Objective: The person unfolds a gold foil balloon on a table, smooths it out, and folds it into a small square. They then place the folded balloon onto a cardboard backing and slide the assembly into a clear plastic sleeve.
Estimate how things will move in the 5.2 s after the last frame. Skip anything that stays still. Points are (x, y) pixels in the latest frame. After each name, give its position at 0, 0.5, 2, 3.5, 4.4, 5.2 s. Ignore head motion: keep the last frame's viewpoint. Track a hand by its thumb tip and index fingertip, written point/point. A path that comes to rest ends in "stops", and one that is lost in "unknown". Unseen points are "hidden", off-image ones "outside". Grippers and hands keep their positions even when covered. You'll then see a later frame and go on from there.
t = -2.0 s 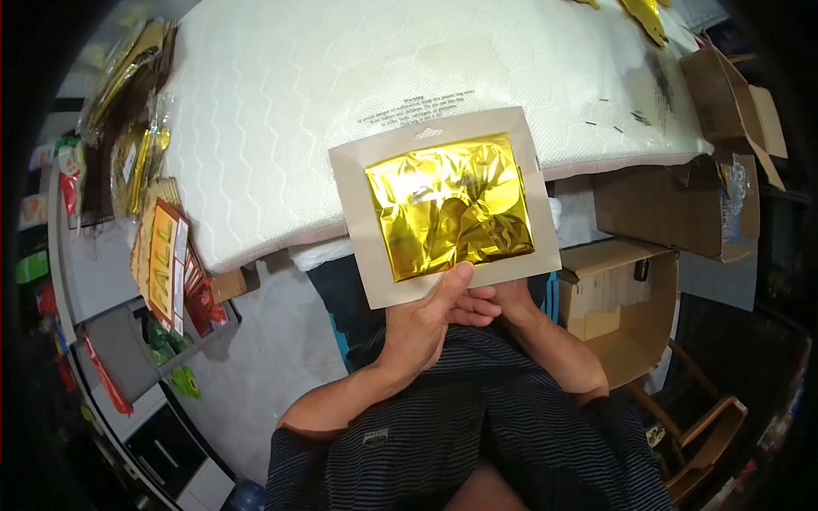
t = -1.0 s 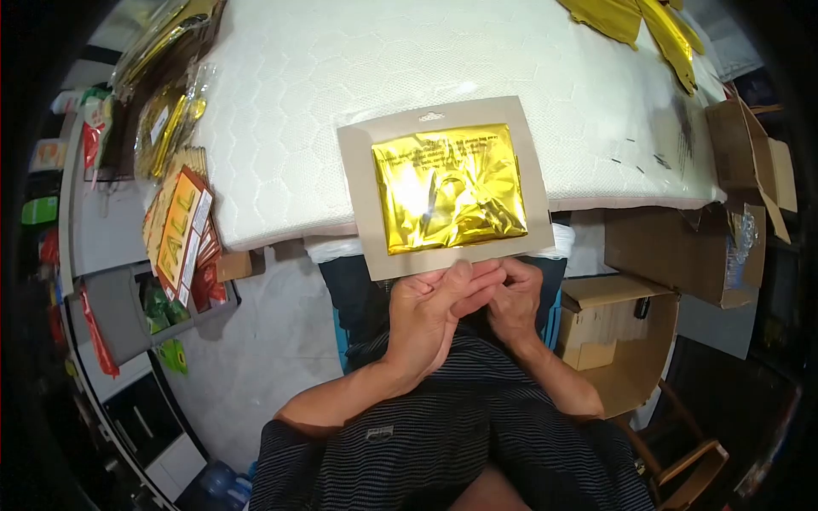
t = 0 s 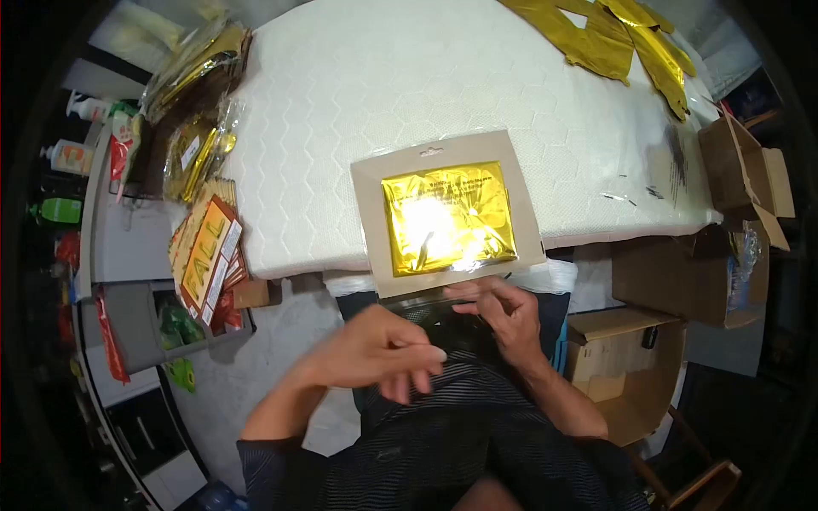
folded gold foil balloon on cardboard backing: (447, 216) (448, 215) (440, 197) (421, 153) stops
clear plastic sleeve: (447, 218) (448, 218) (440, 197) (423, 159) stops
gold foil letter A balloon: (582, 36) (582, 36) (582, 36) (582, 36) (568, 3) (568, 20)
left hand: (437, 346)/(441, 360) (424, 132)/(416, 130) (435, 119)/(427, 127) (392, 79)/(391, 81) stops
right hand: (475, 297)/(458, 284) (476, 281)/(463, 282) (482, 256)/(470, 263) (535, 69)/(525, 45) (554, 18)/(553, 15) (514, 27)/(513, 21)

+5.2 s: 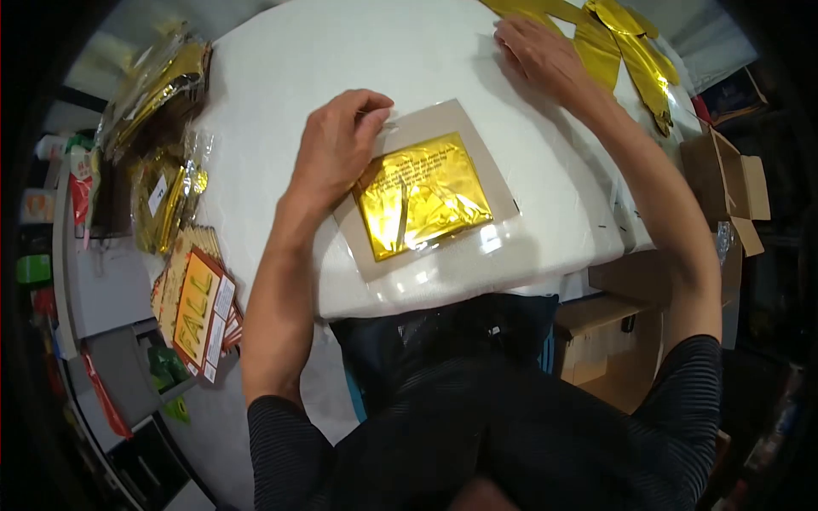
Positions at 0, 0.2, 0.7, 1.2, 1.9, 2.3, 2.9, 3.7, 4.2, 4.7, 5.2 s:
thin adhesive liner strip: hidden hidden hidden hidden hidden hidden hidden (507, 211) (508, 212) (504, 213) (456, 345)
left hand: (384, 116)/(383, 111) (421, 184)/(422, 134) (466, 231)/(474, 188) (469, 224)/(483, 191) (468, 222)/(478, 188) (469, 222)/(476, 195) (474, 221)/(496, 196) (472, 220)/(497, 196) unknown
right hand: (514, 45)/(512, 39) (541, 131)/(537, 122) (547, 247)/(542, 232) (533, 233)/(536, 224) (515, 219)/(521, 211) (511, 213)/(515, 211) (534, 238)/(527, 223) (525, 221)/(529, 212) (525, 226)/(533, 218) (524, 219)/(527, 210) (525, 371)/(526, 365)

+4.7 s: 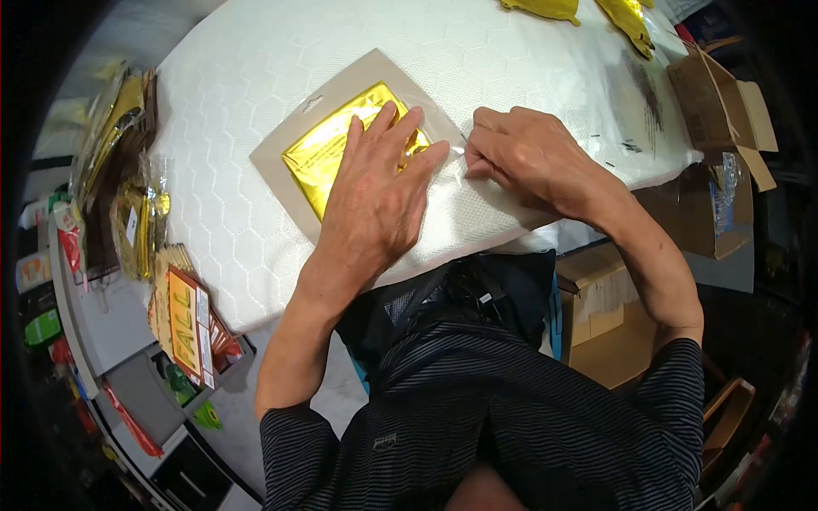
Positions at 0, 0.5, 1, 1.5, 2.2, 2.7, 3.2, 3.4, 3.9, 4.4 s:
folded gold foil balloon on cardboard backing: (357, 147) (359, 148) (358, 151) (358, 151) (364, 160) (365, 161) (364, 160) (365, 156) (363, 143) (364, 116)
clear plastic sleeve: (362, 153) (363, 153) (362, 157) (362, 157) (366, 165) (366, 163) (364, 159) (366, 156) (364, 143) (364, 116)
thin adhesive liner strip: (456, 166) (426, 321) hidden hidden hidden hidden hidden hidden hidden hidden
left hand: (420, 181)/(443, 148) (419, 179)/(441, 146) (329, 228)/(322, 189) (356, 287)/(353, 260) (329, 267)/(329, 259) (319, 248)/(315, 243) (317, 239)/(303, 230) (310, 237)/(287, 225) (314, 232)/(284, 221) (200, 217)/(201, 176)
right hand: (482, 168)/(483, 158) (508, 344)/(508, 336) (661, 255)/(657, 237) (606, 195)/(582, 163) (485, 215)/(463, 163) (471, 188)/(478, 173) (466, 167)/(490, 153) (485, 153)/(505, 138) (371, 62)/(392, 47) (460, 59)/(457, 36)

